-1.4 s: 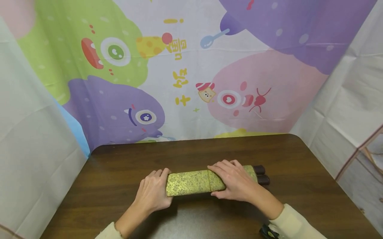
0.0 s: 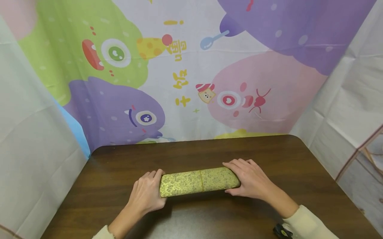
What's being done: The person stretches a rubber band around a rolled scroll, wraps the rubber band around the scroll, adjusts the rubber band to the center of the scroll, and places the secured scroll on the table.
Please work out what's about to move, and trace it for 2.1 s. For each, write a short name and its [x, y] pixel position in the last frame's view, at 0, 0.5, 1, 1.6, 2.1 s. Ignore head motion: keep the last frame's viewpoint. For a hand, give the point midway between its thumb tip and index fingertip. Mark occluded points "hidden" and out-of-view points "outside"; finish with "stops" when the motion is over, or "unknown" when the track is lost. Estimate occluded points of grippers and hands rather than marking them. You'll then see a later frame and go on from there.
rolled gold patterned scroll: [200, 181] [202, 177] [201, 170] stops
thin yellow rubber band: [202, 181] [203, 176] [203, 169] stops
left hand: [162, 182] [164, 178] [169, 171] stops
right hand: [220, 175] [223, 172] [222, 166] [221, 166] [220, 169]

